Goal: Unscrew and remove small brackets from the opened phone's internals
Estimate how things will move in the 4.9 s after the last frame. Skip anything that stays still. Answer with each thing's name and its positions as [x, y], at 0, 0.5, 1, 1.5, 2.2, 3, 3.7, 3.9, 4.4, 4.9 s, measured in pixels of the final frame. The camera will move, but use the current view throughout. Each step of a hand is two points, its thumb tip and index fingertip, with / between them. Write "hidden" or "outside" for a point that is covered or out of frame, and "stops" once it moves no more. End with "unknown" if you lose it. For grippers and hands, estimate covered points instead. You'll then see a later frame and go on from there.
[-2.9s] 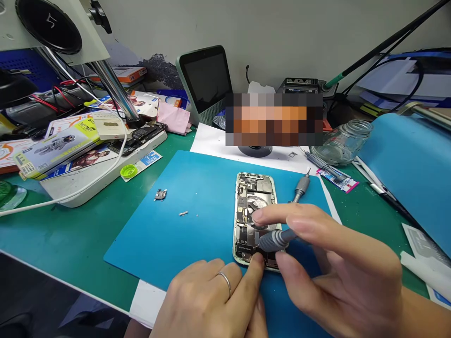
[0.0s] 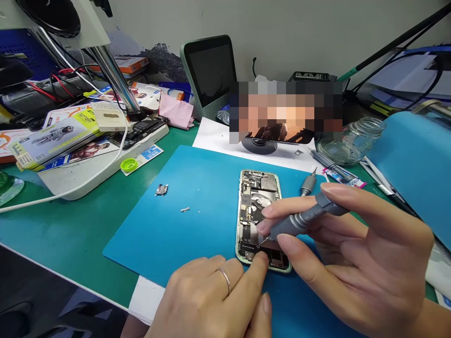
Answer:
gray precision screwdriver: [302, 221] [326, 287] [336, 207] [331, 207] [351, 235] [335, 239] [334, 244] [333, 244] [338, 247] [335, 248]
left hand: [254, 277]/[267, 256] [252, 262]/[255, 273] [262, 254]/[267, 265] [275, 256]/[282, 251] [273, 269]/[277, 250] [269, 262]/[275, 250] [259, 259]/[274, 243] [258, 257]/[273, 243] [262, 256]/[274, 245] [264, 258]/[275, 245]
right hand: [284, 235]/[318, 186] [296, 288]/[271, 260] [301, 222]/[377, 175] [300, 217]/[359, 172] [314, 242]/[369, 206] [312, 250]/[364, 215] [312, 255]/[357, 222] [309, 254]/[362, 232] [311, 248]/[364, 229] [318, 255]/[370, 222]

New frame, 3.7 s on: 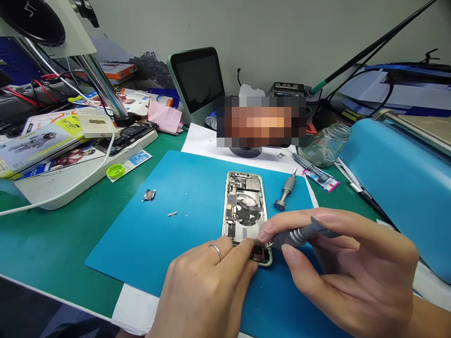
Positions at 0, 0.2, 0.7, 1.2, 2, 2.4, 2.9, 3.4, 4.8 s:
gray precision screwdriver: [300, 236] [298, 235] [303, 238] [299, 239] [299, 234] [302, 225] [298, 226] [298, 233] [300, 224]
right hand: [287, 248]/[308, 213] [284, 247]/[310, 220] [286, 242]/[314, 219] [289, 247]/[319, 213] [293, 246]/[307, 213] [288, 238]/[315, 197] [285, 238]/[303, 199] [282, 241]/[306, 210] [286, 234]/[305, 193]

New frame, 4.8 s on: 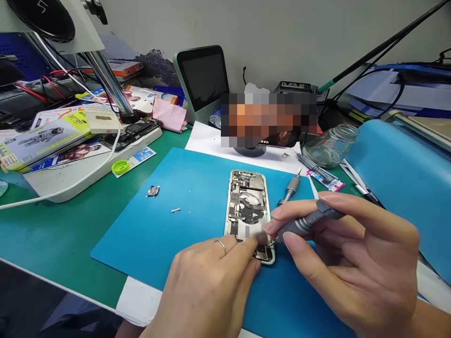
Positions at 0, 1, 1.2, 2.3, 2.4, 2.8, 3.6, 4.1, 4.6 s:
gray precision screwdriver: [306, 223] [307, 225] [307, 225] [312, 229] [312, 230] [313, 233] [315, 232] [312, 230] [309, 229]
small black and silver phone module: [262, 253] [262, 253] [262, 253] [262, 253] [262, 253] [261, 252] [260, 252] [210, 226] [208, 226]
left hand: [247, 255]/[261, 245] [248, 254]/[263, 245] [248, 253]/[263, 243] [253, 258]/[263, 243] [252, 258]/[262, 243] [253, 254]/[261, 241] [250, 253]/[262, 245] [208, 231]/[210, 220] [205, 229]/[207, 221]
right hand: [290, 234]/[313, 192] [292, 236]/[310, 193] [295, 237]/[321, 195] [296, 244]/[335, 204] [297, 244]/[338, 203] [293, 244]/[337, 207] [292, 240]/[333, 201] [301, 237]/[344, 193] [294, 233]/[312, 199]

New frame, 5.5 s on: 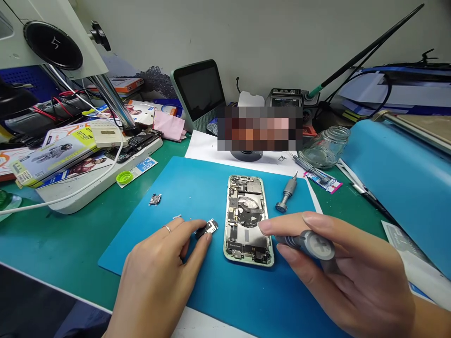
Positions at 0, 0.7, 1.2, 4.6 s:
gray precision screwdriver: [304, 243] [323, 228] [343, 274] [288, 241]
left hand: [208, 231]/[207, 226] [208, 232]/[206, 227] [208, 234]/[207, 225] [220, 325]/[216, 306]
right hand: [288, 248]/[300, 215] [309, 240]/[307, 200] [283, 241]/[290, 231] [271, 237]/[288, 249]

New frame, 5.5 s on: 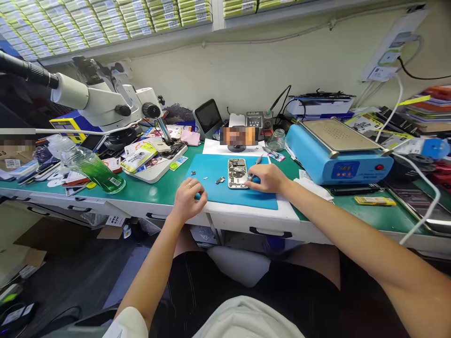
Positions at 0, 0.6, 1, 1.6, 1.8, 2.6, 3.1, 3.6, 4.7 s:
gray precision screwdriver: [255, 179] [260, 170] [259, 164] [255, 174] [254, 175] stops
left hand: [210, 191]/[208, 183] [211, 189]/[208, 182] [236, 196]/[233, 187] [239, 197]/[234, 183] [237, 195]/[232, 183] [236, 196]/[234, 186] [237, 196]/[234, 187] stops
right hand: [244, 182]/[248, 177] [250, 168]/[252, 164] [253, 167]/[250, 157] [252, 174]/[245, 175] [251, 176]/[246, 178] [246, 179]/[249, 179] [245, 179]/[250, 181] [249, 177]/[250, 182] [249, 181]/[249, 185]

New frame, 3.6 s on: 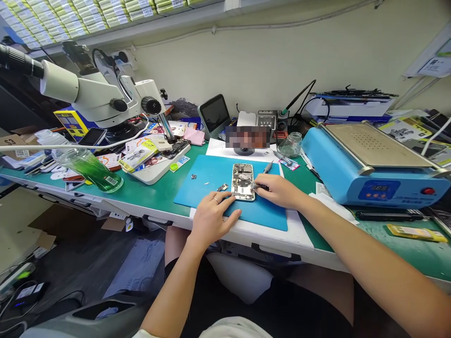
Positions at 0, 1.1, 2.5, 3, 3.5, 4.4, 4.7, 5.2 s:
gray precision screwdriver: [261, 187] [261, 190] [282, 171] [277, 175] [291, 164] [279, 178] [276, 182] [272, 187]
left hand: [239, 209]/[236, 198] [237, 208]/[235, 201] [236, 201]/[232, 202] [236, 201]/[232, 203] [234, 200]/[232, 204] [233, 200]/[234, 205] [235, 200]/[234, 203] [237, 200]/[233, 198]
right hand: [254, 187]/[255, 193] [254, 191]/[254, 196] [267, 168]/[270, 169] [262, 172]/[265, 175] [282, 165]/[277, 162] [277, 171]/[287, 182] [265, 183]/[276, 186] [266, 170]/[260, 169]

